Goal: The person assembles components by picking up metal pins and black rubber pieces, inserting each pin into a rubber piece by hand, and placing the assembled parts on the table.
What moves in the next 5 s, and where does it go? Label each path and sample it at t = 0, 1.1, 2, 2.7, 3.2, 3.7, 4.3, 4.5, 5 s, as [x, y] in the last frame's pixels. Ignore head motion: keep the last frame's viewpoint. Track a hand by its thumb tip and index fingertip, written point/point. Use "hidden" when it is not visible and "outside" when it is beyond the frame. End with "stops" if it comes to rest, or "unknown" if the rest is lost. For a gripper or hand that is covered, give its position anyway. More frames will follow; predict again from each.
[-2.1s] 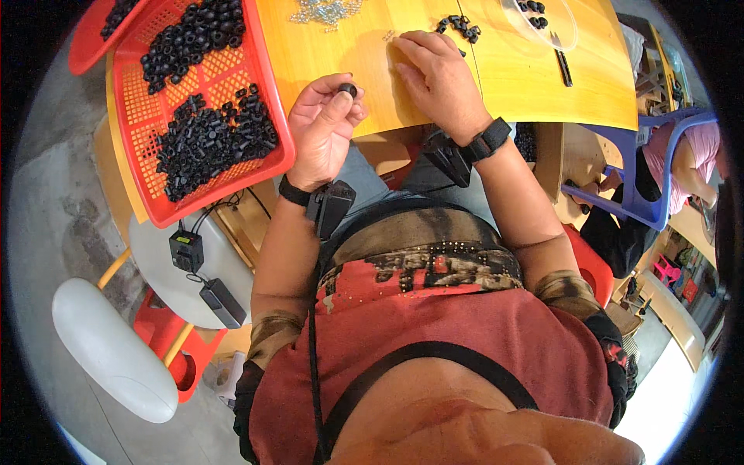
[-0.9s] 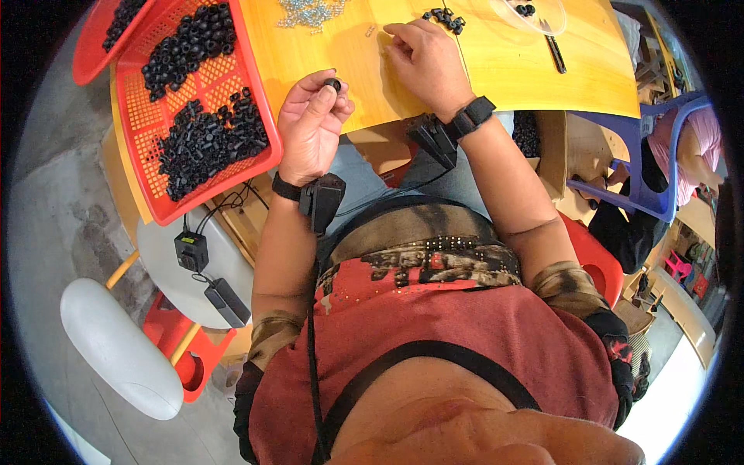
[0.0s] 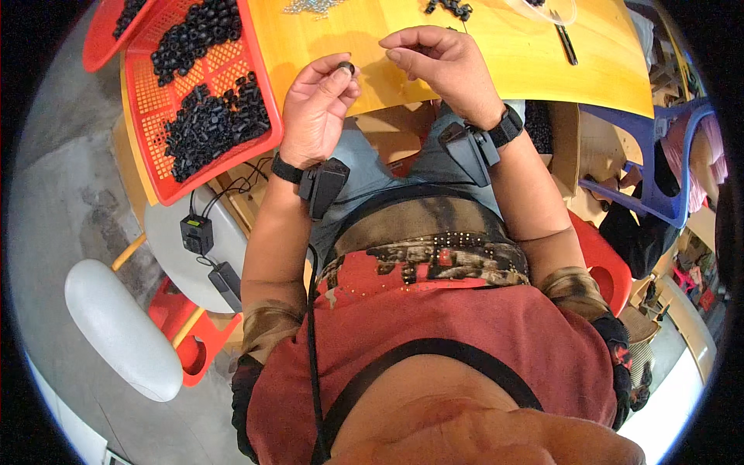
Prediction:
round black shell piece: [346, 67] [385, 82] [356, 77] [352, 73] [359, 73] [378, 80] [389, 86] stops
small black insert piece: [452, 30] [452, 30] [452, 30] [452, 30] [452, 33] [401, 72] [402, 90] [404, 88] [407, 84]
small coiled metal pin: [382, 46] [398, 81] [358, 75] [355, 72] [361, 72] [381, 79] hidden hidden hidden
left hand: [338, 75]/[344, 58] [373, 92]/[377, 70] [341, 81]/[351, 67] [336, 76]/[348, 62] [341, 77]/[353, 63] [361, 82]/[373, 68] [376, 87]/[387, 73] stops
right hand: [395, 54]/[390, 47] [411, 81]/[402, 70] [422, 78]/[415, 66] [458, 32]/[460, 25] [451, 34]/[458, 28] [408, 82]/[398, 66] [414, 90]/[405, 77] stops

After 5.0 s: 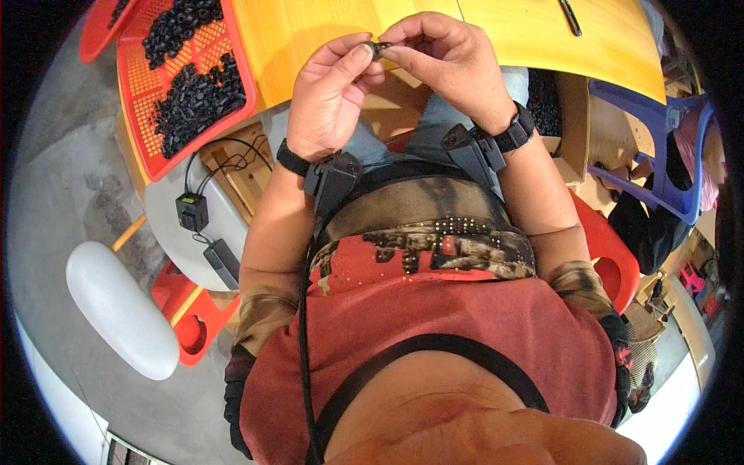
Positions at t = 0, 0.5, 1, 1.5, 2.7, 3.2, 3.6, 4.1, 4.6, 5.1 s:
round black shell piece: [371, 51] [365, 47] [368, 51] [365, 51] [372, 35] [369, 40] [367, 44] [371, 38] stops
small black insert piece: [385, 45] [388, 41] [383, 50] [380, 55] [382, 15] [382, 25] [382, 37] [392, 29] [392, 28] [387, 31]
left hand: [356, 55]/[364, 38] [347, 50]/[361, 36] [353, 53]/[361, 38] [353, 57]/[357, 38] [355, 34]/[364, 25] [363, 43]/[364, 29] [357, 48]/[359, 36] [349, 37]/[363, 32] stops
right hand: [391, 54]/[385, 41] [397, 50]/[390, 35] [391, 53]/[388, 41] [388, 58]/[385, 43] [396, 38]/[396, 29] [392, 39]/[395, 31] [385, 54]/[391, 47] [395, 51]/[401, 42] [394, 38]/[399, 31] [389, 39]/[396, 31]

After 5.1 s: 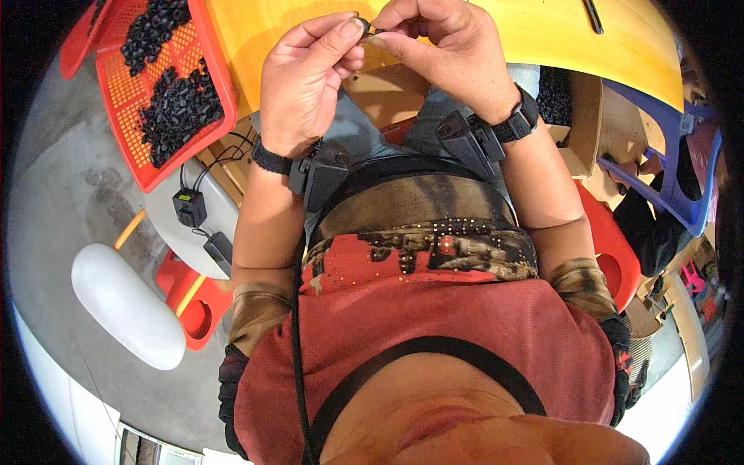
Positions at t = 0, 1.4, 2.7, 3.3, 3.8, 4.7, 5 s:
round black shell piece: [362, 27] [356, 68] [336, 53] [349, 60] outside hidden hidden
left hand: [341, 29]/[347, 18] [349, 67]/[350, 28] [326, 57]/[320, 21] [344, 59]/[346, 28] [317, 39]/[321, 27] [318, 34]/[324, 24] [321, 34]/[330, 25]
right hand: [382, 35]/[391, 26] [370, 84]/[337, 65] [346, 67]/[318, 44] [361, 82]/[329, 69] outside outside outside

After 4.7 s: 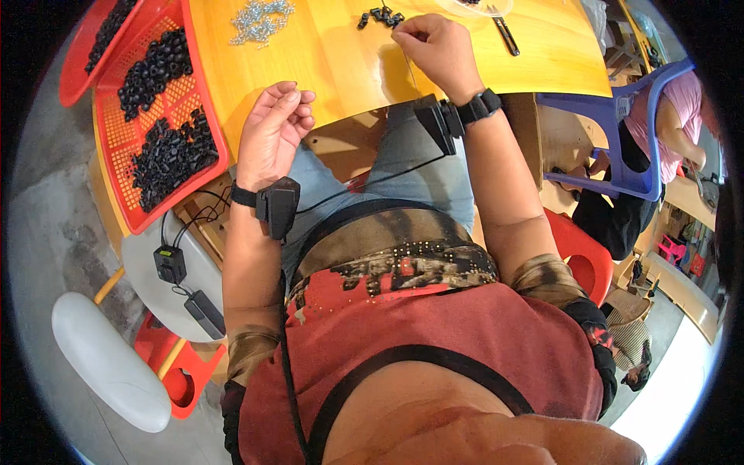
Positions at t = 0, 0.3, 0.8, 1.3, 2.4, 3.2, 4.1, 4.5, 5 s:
round black shell piece: hidden hidden hidden hidden hidden hidden [202, 169] [324, 101] [321, 93]
small black insert piece: hidden hidden hidden hidden [328, 80] [348, 61] [358, 60] [361, 84] [351, 91]
right hand: [397, 36]/[403, 33] [401, 16]/[405, 15] [391, 8]/[392, 5] [390, 6]/[394, 4] [337, 80]/[335, 74] [360, 67]/[356, 61] [369, 58]/[360, 53] [371, 82]/[358, 73] [361, 93]/[347, 83]

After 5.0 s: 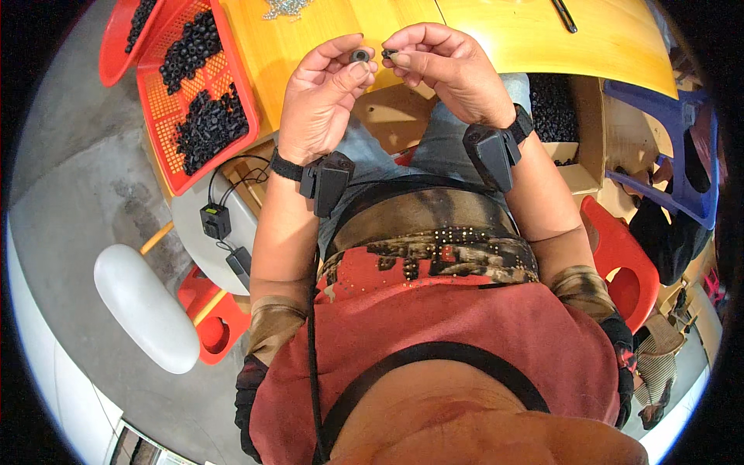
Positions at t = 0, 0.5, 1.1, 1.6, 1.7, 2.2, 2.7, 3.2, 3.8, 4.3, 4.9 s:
round black shell piece: [360, 56] [352, 56] [334, 53] [322, 50] [321, 51] [318, 55] [303, 68] [306, 72] [306, 70] stops
small black insert piece: [388, 53] [384, 55] [408, 24] [418, 1] stops
small coiled metal pin: hidden hidden hidden hidden hidden hidden hidden hidden hidden [316, 28] [343, 31]
left hand: [355, 67]/[357, 41] [333, 54]/[351, 47] [323, 58]/[327, 48] [317, 56]/[320, 38] [317, 58]/[322, 41] [314, 63]/[319, 43] [298, 77]/[301, 55] [299, 82]/[307, 60] [298, 80]/[305, 56] [291, 82]/[298, 58] [296, 75]/[302, 54]
right hand: [403, 57]/[389, 46] [398, 59]/[386, 48] [416, 28]/[417, 18] [426, 7]/outside [428, 6]/outside [435, 11]/outside [356, 34]/[335, 13] [348, 42]/[322, 19] [338, 35]/[310, 14] [341, 32]/[322, 21] [352, 34]/[350, 26]

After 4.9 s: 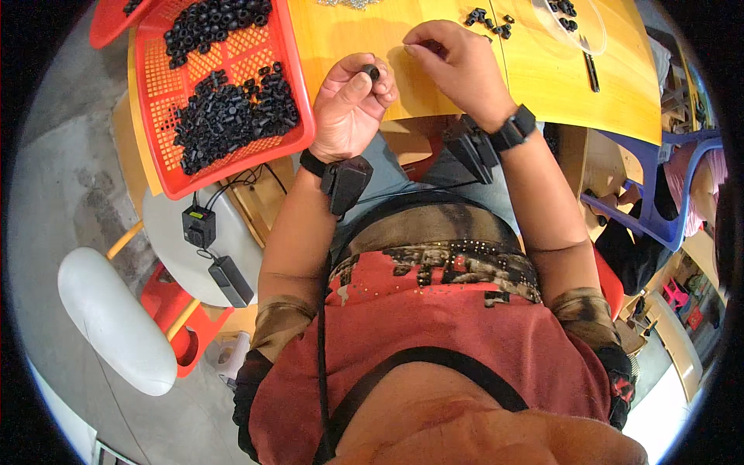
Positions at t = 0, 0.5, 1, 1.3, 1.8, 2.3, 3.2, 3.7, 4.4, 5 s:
round black shell piece: [370, 73] [400, 77] [415, 78] [413, 77] [404, 76] [395, 70] [404, 69] [425, 81] [433, 82] [433, 87]
small black insert piece: [488, 38] [488, 38] [488, 38] [488, 38] [488, 38] [488, 38] [455, 58] [444, 84] [452, 86] [453, 91]
small coiled metal pin: [405, 45] [415, 75] [435, 83] [429, 79] hidden hidden [407, 69] hidden hidden hidden
left hand: [360, 81]/[370, 59] [390, 83]/[394, 61] [404, 82]/[409, 63] [403, 80]/[412, 63] [393, 76]/[403, 61] [381, 74]/[392, 59] [388, 71]/[396, 56] [411, 83]/[419, 65] [424, 87]/[427, 66] [423, 95]/[425, 74]
right hand: [416, 51]/[412, 42] [431, 81]/[426, 71] [448, 95]/[438, 75] [442, 88]/[433, 68] [437, 98]/[430, 81] [497, 57]/[495, 49] [462, 62]/[458, 54] [453, 91]/[449, 77] [462, 93]/[457, 79] [464, 100]/[453, 83]

